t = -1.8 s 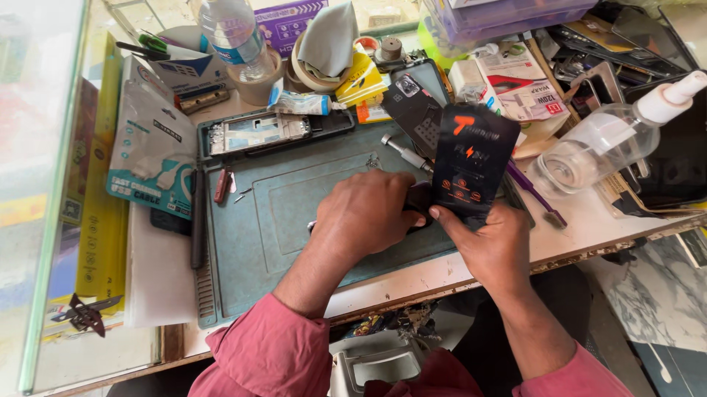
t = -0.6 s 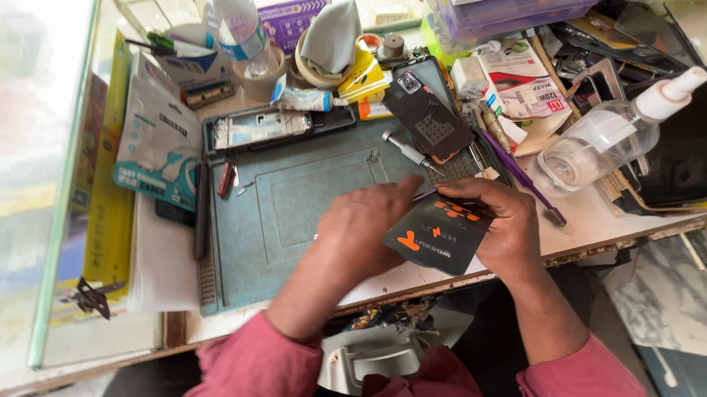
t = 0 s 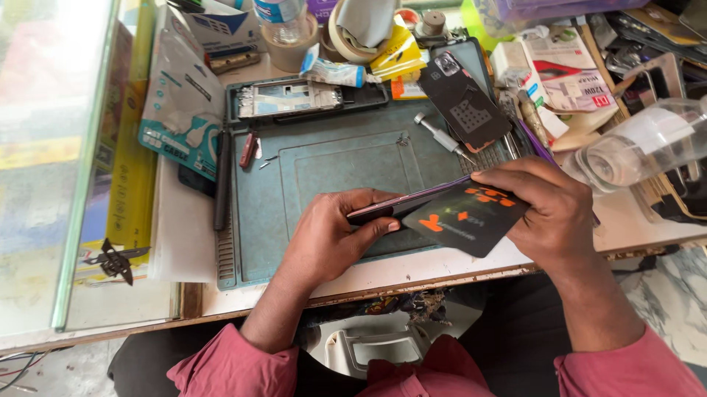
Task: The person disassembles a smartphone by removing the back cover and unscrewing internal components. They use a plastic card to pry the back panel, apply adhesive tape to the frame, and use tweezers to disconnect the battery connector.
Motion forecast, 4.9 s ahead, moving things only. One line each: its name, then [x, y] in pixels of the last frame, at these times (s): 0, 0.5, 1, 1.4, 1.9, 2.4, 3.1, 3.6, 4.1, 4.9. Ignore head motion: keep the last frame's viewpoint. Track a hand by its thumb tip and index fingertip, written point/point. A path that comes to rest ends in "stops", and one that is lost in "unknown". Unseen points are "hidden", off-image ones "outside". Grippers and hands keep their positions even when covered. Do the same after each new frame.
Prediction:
purple smartphone without back cover: [425, 201] [412, 201] [396, 206] [384, 211] [376, 211] [372, 212] [409, 211] [416, 211] [412, 205] [411, 213]
black plastic card with orange print: [466, 216] [416, 242] [382, 262] [352, 280] [336, 283] [332, 283] [467, 196] [543, 147] [538, 175] [538, 173]
left hand: [396, 225]/[404, 196] [389, 225]/[404, 200] [396, 239]/[399, 203] [393, 251]/[399, 208] [384, 254]/[387, 217] [383, 256]/[378, 229] [385, 236]/[388, 211] [393, 235]/[395, 211] [388, 224]/[389, 205] [387, 230]/[390, 207]
right hand: [481, 195]/[480, 170] [486, 204]/[449, 188] [446, 221]/[417, 201] [417, 244]/[388, 217] [395, 235]/[373, 217] [387, 242]/[366, 219] [451, 184]/[454, 170] [537, 204]/[597, 157] [535, 222]/[567, 179] [489, 226]/[503, 186]

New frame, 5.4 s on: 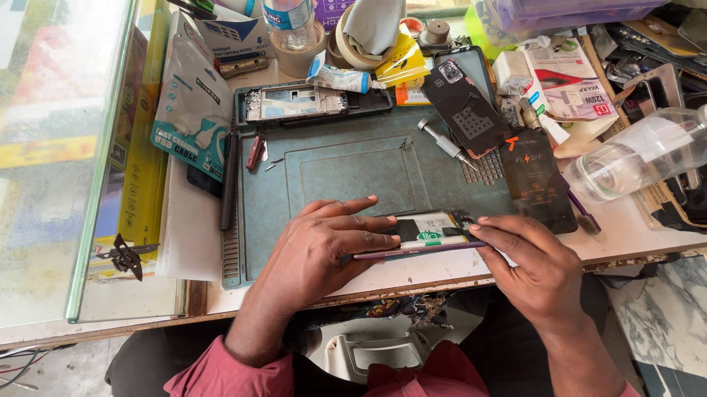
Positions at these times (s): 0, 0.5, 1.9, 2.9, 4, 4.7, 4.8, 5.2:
purple smartphone without back cover: [411, 236] [411, 228] [393, 240] [392, 241] [398, 236] stops
cream masking tape roll: [361, 49] [361, 49] [361, 49] hidden [392, 29] [335, 203] [329, 189] [330, 170]
grey cleaning cloth: [372, 24] [372, 24] [369, 13] [316, 71] [284, 82] stops
left hand: [380, 263]/[394, 242] [376, 261]/[387, 235] [375, 279]/[362, 235] [370, 269]/[360, 239] [363, 234]/[357, 214] [333, 203]/[327, 178] [330, 195]/[321, 178] [351, 206]/[326, 182]
right hand: [477, 242]/[477, 223] [479, 241]/[477, 220] [357, 67]/[360, 59] [326, 64]/[324, 40] [407, 26]/[408, 35] [354, 177]/[344, 186] [370, 166]/[357, 162] [360, 193]/[360, 151]

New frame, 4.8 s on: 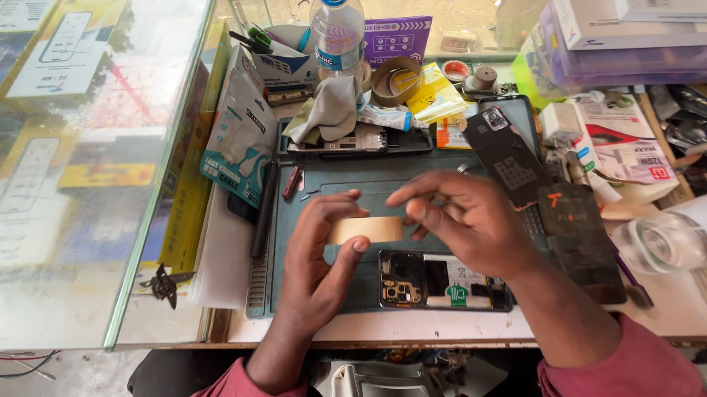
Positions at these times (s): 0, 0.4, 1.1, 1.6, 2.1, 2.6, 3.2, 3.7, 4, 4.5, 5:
cream masking tape roll: [366, 229] [370, 206] [347, 211] [353, 212] [346, 209] [352, 215] [356, 229] [363, 230] [364, 228] stops
left hand: [368, 238]/[360, 219] [386, 249]/[364, 222] [383, 247]/[358, 230] [387, 246]/[369, 237] [381, 243]/[366, 225] [381, 247]/[370, 227] [374, 244]/[364, 234] [375, 240]/[372, 223] [375, 242]/[370, 227] [376, 243]/[374, 219] [375, 247]/[374, 219]
right hand: [412, 213]/[397, 205] [398, 237]/[402, 195] [391, 232]/[390, 210] [393, 233]/[402, 225] [396, 231]/[401, 209] [390, 230]/[391, 223] [389, 247]/[391, 239] [400, 234]/[397, 230] [403, 229]/[401, 225] stops

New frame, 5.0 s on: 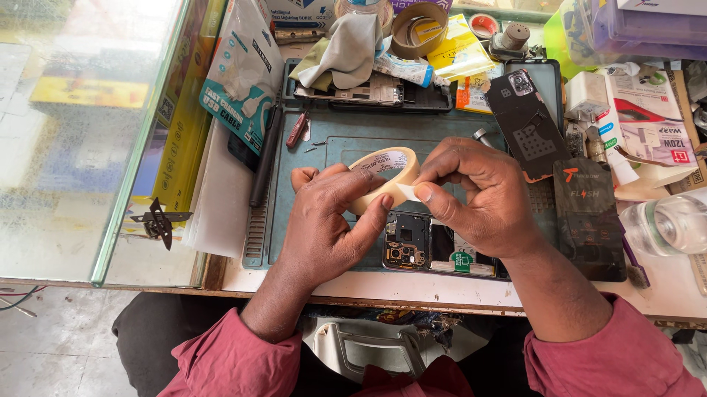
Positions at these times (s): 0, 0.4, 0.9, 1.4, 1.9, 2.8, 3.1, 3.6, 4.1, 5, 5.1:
purple smartphone without back cover: [444, 246] [444, 246] [444, 246] [444, 246] [444, 246] [444, 246] [444, 246] [444, 246] [444, 246] [462, 265] [463, 265]
cream masking tape roll: [382, 180] [375, 179] [372, 182] [373, 181] [381, 191] [372, 186] [367, 184] [386, 187] [445, 16] [443, 27] [443, 27]
small piece of masking tape: [409, 192] [405, 192] [402, 195] [394, 199] [404, 200] [424, 201] [435, 154] [417, 116] outside [548, 218] [546, 219]
left hand: [390, 206]/[391, 176] [390, 200]/[385, 184] [391, 200]/[384, 184] [385, 203]/[375, 196] [388, 208]/[372, 213] [365, 184]/[357, 204] [365, 182]/[359, 195] [394, 211]/[361, 156] [402, 224]/[383, 163] [420, 294]/[458, 236] [415, 292]/[460, 232]
right hand: [422, 194]/[425, 186] [424, 190]/[427, 184] [415, 194]/[417, 186] [406, 200]/[408, 192] [400, 217]/[411, 203] [445, 207]/[439, 199] [470, 162]/[450, 155] [418, 198]/[422, 129] [450, 50]/outside [527, 264]/[559, 219] [518, 269]/[560, 221]

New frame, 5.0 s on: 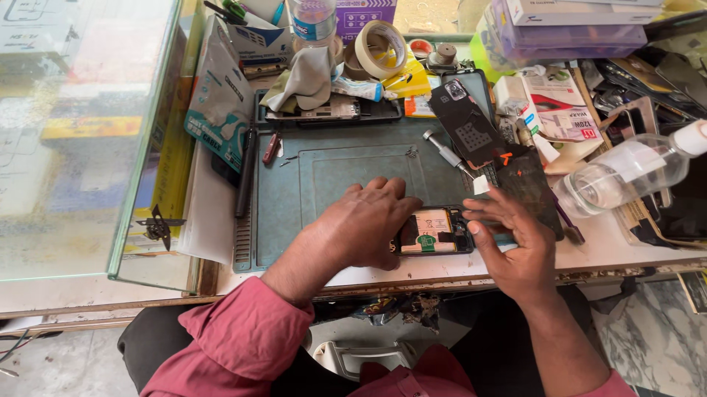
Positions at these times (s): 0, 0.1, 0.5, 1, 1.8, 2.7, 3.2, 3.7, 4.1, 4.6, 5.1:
purple smartphone without back cover: [420, 232] [421, 232] [422, 223] [418, 216] [376, 207] [397, 241] stops
small piece of masking tape: [481, 185] [479, 186] [458, 185] [463, 182] [426, 202] [414, 227] [415, 224] [418, 224] [417, 236] [417, 231] [422, 224]
left hand: [392, 266]/[416, 213] [387, 264]/[417, 209] [389, 243]/[405, 203] [392, 224]/[386, 207] [352, 189]/[344, 163] [382, 214]/[371, 160] [385, 214]/[369, 163] [390, 213]/[374, 162] [396, 213]/[381, 166] [397, 214]/[385, 165] [391, 213]/[370, 163]
right hand: [473, 225]/[489, 184] [466, 231]/[488, 184] [448, 237]/[465, 183] [448, 231]/[470, 180] [407, 278]/[438, 205] [430, 225]/[420, 223] [423, 229]/[419, 222] [429, 226]/[423, 221] [431, 232]/[423, 230] [427, 236]/[425, 227] [442, 227]/[432, 220]

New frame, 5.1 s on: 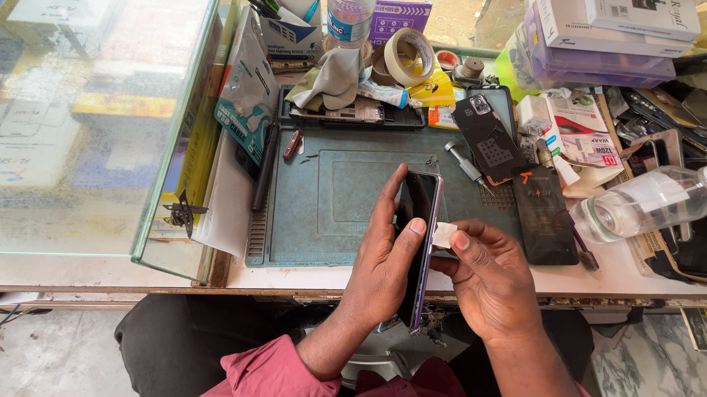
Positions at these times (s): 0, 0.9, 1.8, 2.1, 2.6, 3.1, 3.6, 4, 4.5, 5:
purple smartphone without back cover: [420, 249] [419, 249] [421, 248] [420, 248] [431, 251] [421, 251] [423, 255] [417, 256] [397, 242] [395, 242]
small piece of masking tape: [444, 235] [440, 237] [446, 235] [445, 233] [454, 240] [440, 236] [433, 233] [425, 235] [397, 221] [382, 218]
left hand: [418, 221]/[398, 168] [420, 221]/[398, 167] [426, 227]/[395, 168] [429, 227]/[395, 168] [438, 235]/[409, 172] [424, 225]/[404, 172] [423, 225]/[413, 176] [414, 222]/[414, 177] [375, 201]/[425, 222] [368, 213]/[411, 183]
right hand: [465, 240]/[455, 231] [452, 245]/[450, 236] [449, 247]/[449, 235] [448, 246]/[446, 230] [455, 245]/[465, 196] [438, 256]/[440, 192] [439, 241]/[442, 193] [429, 245]/[435, 189] [442, 239]/[444, 203] [413, 264]/[416, 241]

